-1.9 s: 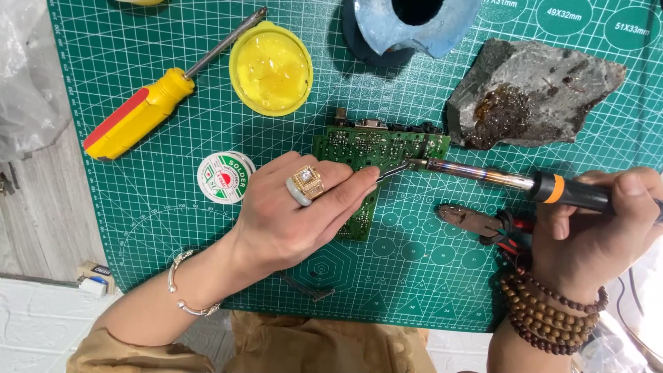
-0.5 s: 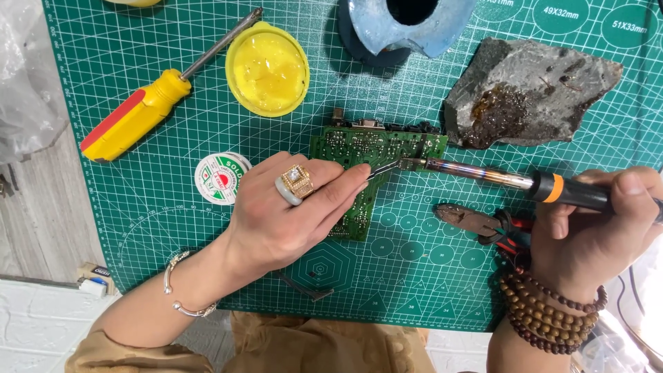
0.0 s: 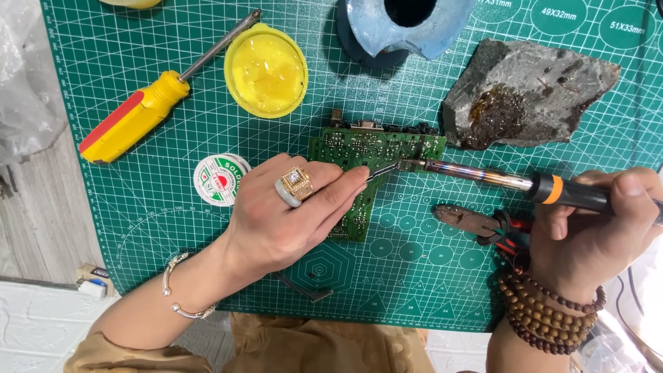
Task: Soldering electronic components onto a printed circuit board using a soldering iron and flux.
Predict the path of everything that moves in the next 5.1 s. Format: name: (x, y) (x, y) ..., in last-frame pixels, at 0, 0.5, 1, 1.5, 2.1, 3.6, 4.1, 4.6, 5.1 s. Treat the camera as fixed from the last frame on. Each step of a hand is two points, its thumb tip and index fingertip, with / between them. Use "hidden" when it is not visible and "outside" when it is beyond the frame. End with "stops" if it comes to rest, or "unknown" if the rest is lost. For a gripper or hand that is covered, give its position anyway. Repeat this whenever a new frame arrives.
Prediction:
black and orange soldering iron: (545, 189) (541, 188) (542, 187) (539, 192) (602, 210) (585, 181) (600, 216) (647, 289) (604, 286)
curved metal tweezers: (373, 175) (372, 176) (371, 176) (371, 185) (361, 212) (320, 287) (349, 291) (354, 279) (362, 312)
left hand: (356, 178)/(362, 173) (355, 178)/(361, 170) (353, 179)/(359, 173) (353, 185)/(362, 179) (345, 217)/(349, 212) (301, 290)/(313, 284) (341, 303)/(355, 289) (319, 296)/(346, 279) (357, 317)/(345, 308)
right hand: (632, 185)/(610, 193) (632, 183)/(627, 186) (631, 180)/(622, 194) (627, 189)/(620, 195) outside (657, 185)/(603, 207) outside/(638, 246) outside outside

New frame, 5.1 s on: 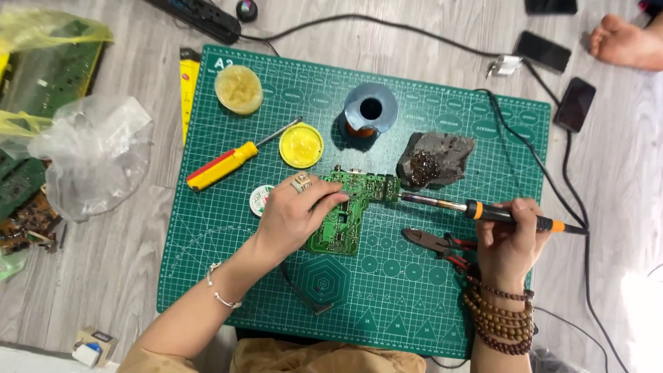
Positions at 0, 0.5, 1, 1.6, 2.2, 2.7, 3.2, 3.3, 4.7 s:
left hand: (344, 198)/(339, 191) (337, 194)/(340, 182) (339, 201)/(339, 191) (337, 194)/(338, 189) (330, 198)/(342, 176) (331, 201)/(341, 180) stops
right hand: (521, 205)/(514, 209) (514, 211)/(511, 207) (514, 211)/(507, 216) (514, 209)/(507, 209) (516, 208)/(508, 214) (512, 204)/(503, 211) (511, 206)/(506, 210) (513, 205)/(505, 213) (507, 202)/(499, 208)

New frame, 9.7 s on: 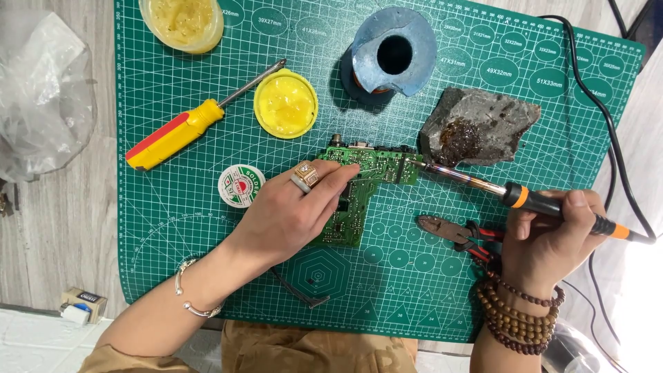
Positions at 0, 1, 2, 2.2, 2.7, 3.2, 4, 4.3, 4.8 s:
black and orange soldering iron: (515, 196) (514, 194) (514, 192) (517, 194) (506, 203) (495, 202) stops
right hand: (582, 196)/(567, 208) (580, 193)/(561, 207) (577, 193)/(567, 202) (581, 195)/(563, 204) (570, 201)/(556, 211) (557, 199)/(546, 209) stops

